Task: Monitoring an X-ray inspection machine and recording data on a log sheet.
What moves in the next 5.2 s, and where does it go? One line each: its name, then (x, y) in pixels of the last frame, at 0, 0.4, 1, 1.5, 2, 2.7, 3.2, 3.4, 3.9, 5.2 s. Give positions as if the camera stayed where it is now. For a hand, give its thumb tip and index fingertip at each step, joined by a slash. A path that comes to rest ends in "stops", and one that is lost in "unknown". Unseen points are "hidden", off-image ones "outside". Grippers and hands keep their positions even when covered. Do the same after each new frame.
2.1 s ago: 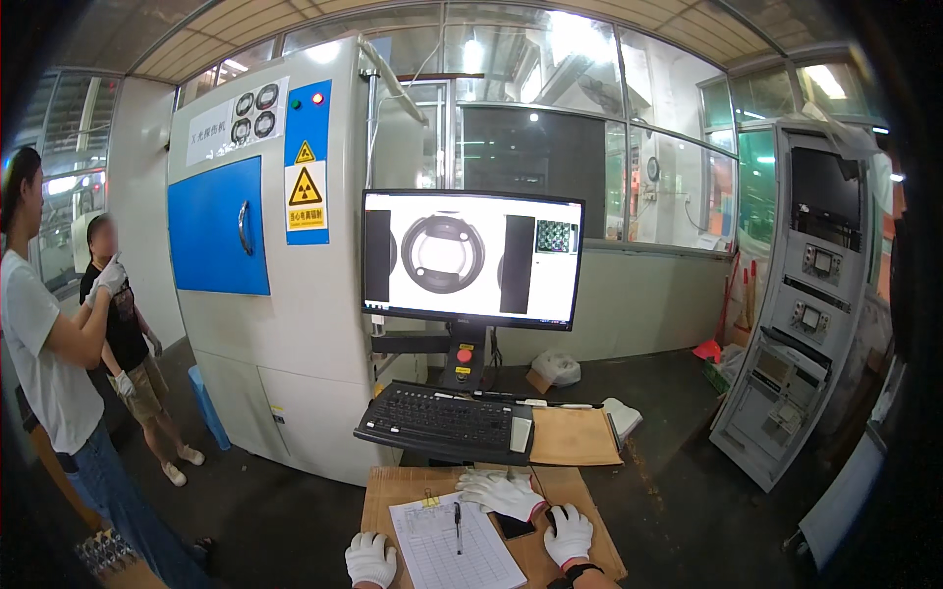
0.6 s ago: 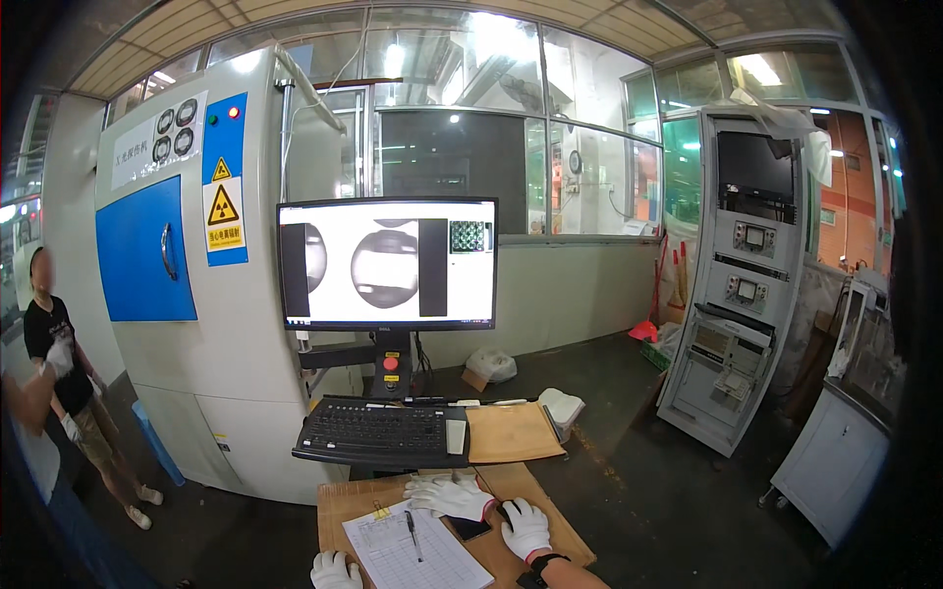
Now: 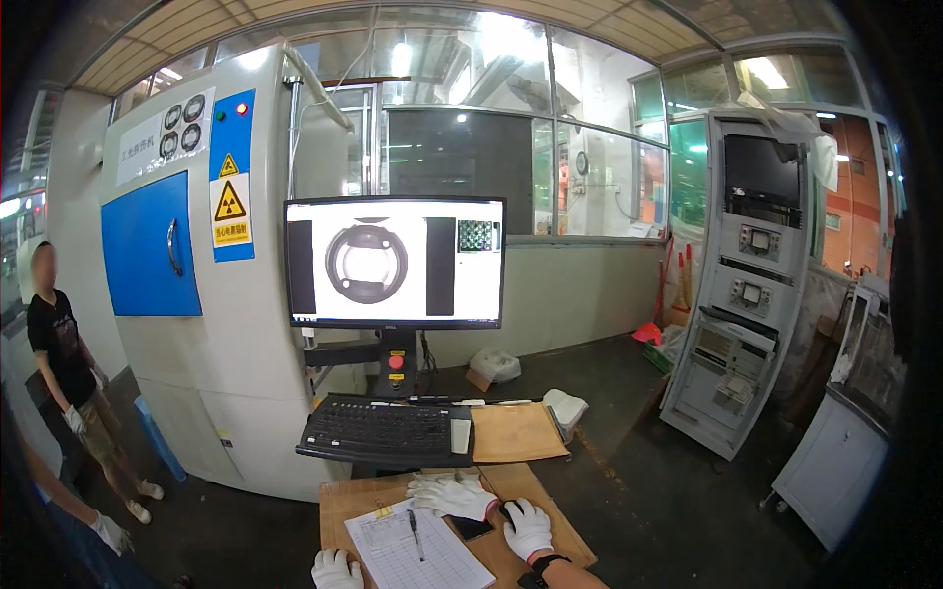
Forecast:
left hand: (355, 563)/(345, 553) (356, 562)/(348, 554) (356, 562)/(347, 554) (357, 562)/(348, 554) (355, 562)/(347, 554) (356, 562)/(346, 554) (356, 562)/(346, 554) (356, 563)/(347, 553) (355, 563)/(346, 553) (360, 581)/(349, 567)
right hand: (505, 525)/(509, 505) (508, 525)/(511, 505) (509, 526)/(511, 507) (509, 525)/(511, 506) (507, 524)/(508, 507) (507, 526)/(510, 506) (508, 526)/(508, 508) (507, 527)/(508, 508) (504, 526)/(506, 505) outside/(531, 567)

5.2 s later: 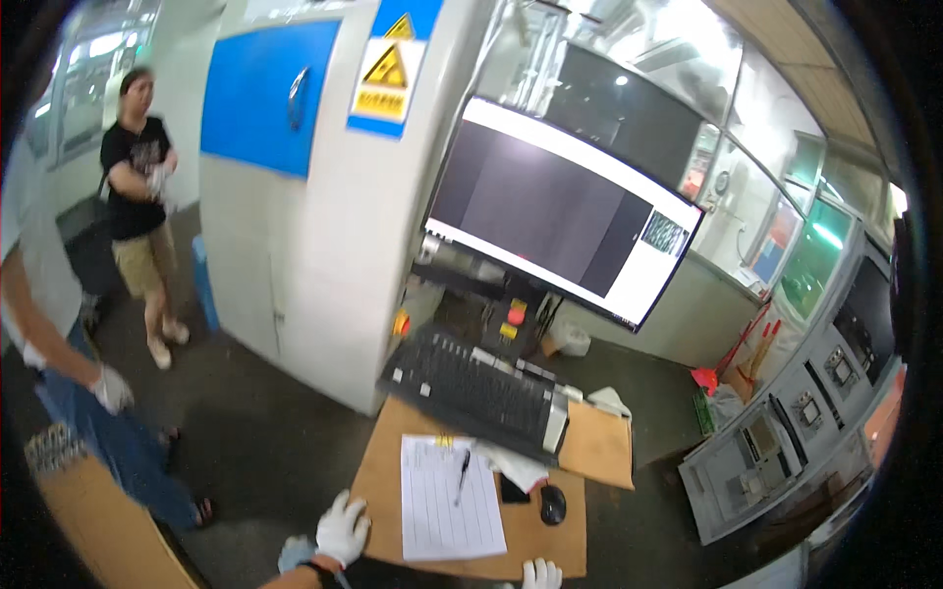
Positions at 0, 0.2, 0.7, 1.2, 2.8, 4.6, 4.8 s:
left hand: (367, 522)/(362, 504) (353, 512)/(349, 490) (137, 418)/(141, 417) (182, 282)/(192, 277) (73, 309)/(75, 297) (123, 368)/(130, 378) (128, 378)/(135, 386)
right hand: (505, 586)/(526, 562) (501, 579)/(516, 550) (398, 558)/(406, 552) (300, 467)/(304, 470) (347, 191)/(354, 194) (154, 258)/(153, 257) (162, 296)/(161, 300)

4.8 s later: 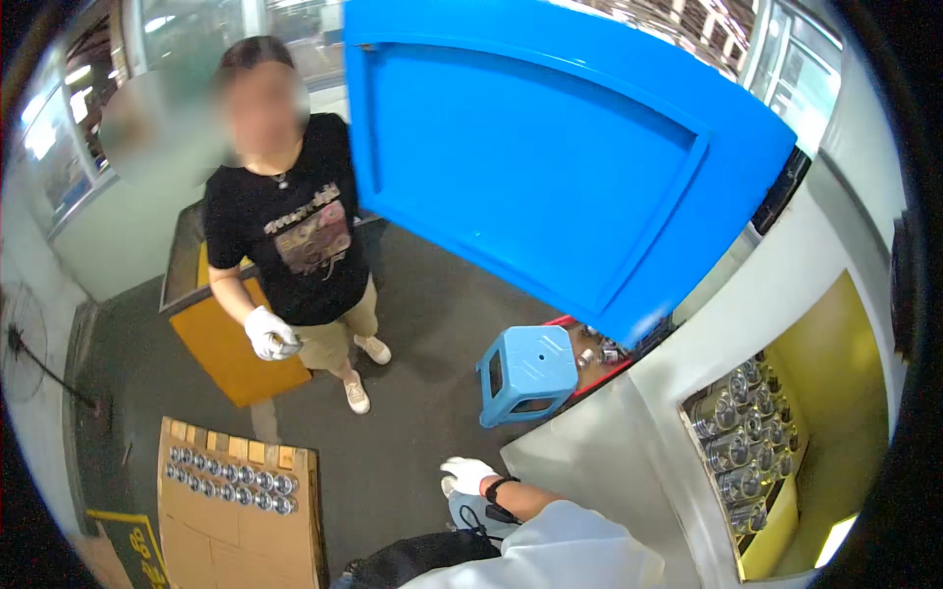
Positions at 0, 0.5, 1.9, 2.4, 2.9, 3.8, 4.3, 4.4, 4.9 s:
left hand: (361, 557)/(366, 554) outside outside outside outside outside outside outside outside
right hand: (444, 480)/(438, 471) (425, 486)/(430, 481) unknown

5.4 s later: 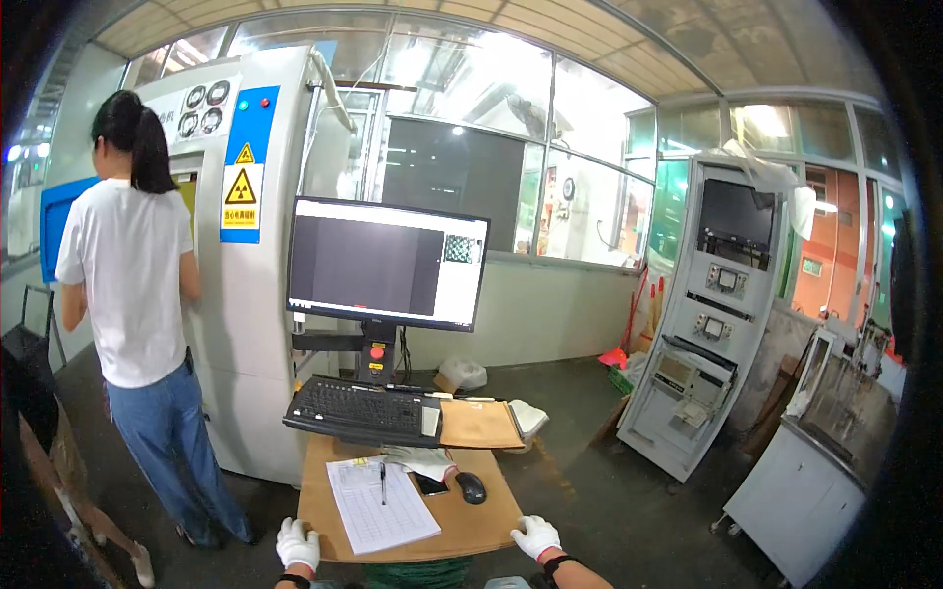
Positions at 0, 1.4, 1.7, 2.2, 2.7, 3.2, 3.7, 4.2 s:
right hand: (510, 532)/(520, 522) (500, 528)/(516, 510) (499, 530)/(515, 512) (499, 538)/(514, 516) outside outside (530, 579)/(535, 577) outside

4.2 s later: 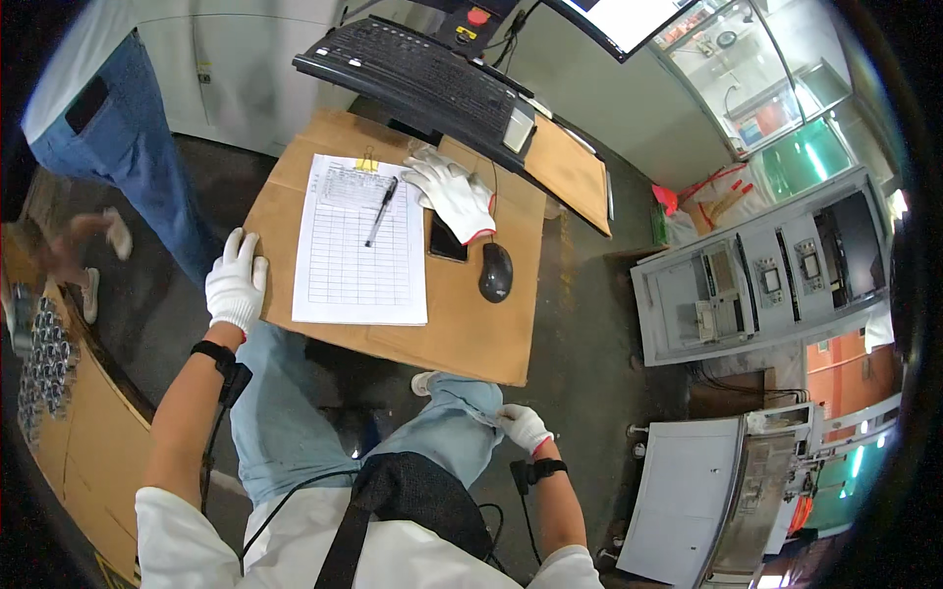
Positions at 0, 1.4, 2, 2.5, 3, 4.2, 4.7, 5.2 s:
right hand: (494, 420)/(492, 417) (532, 309)/(544, 296) (499, 289)/(526, 268) (505, 292)/(531, 273) (515, 292)/(530, 275) stops

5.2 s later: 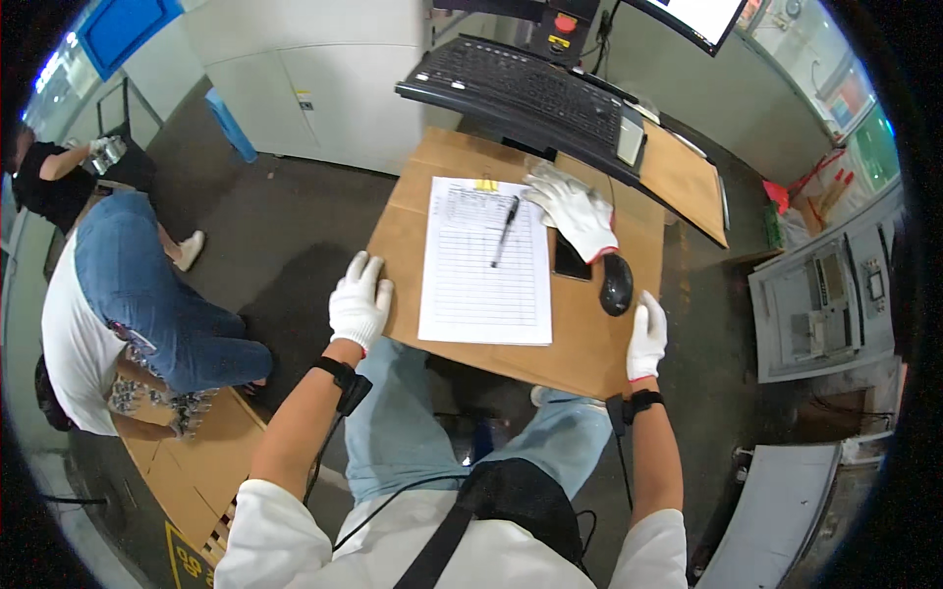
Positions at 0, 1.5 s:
left hand: (385, 284)/(376, 260) (388, 259)/(384, 242)

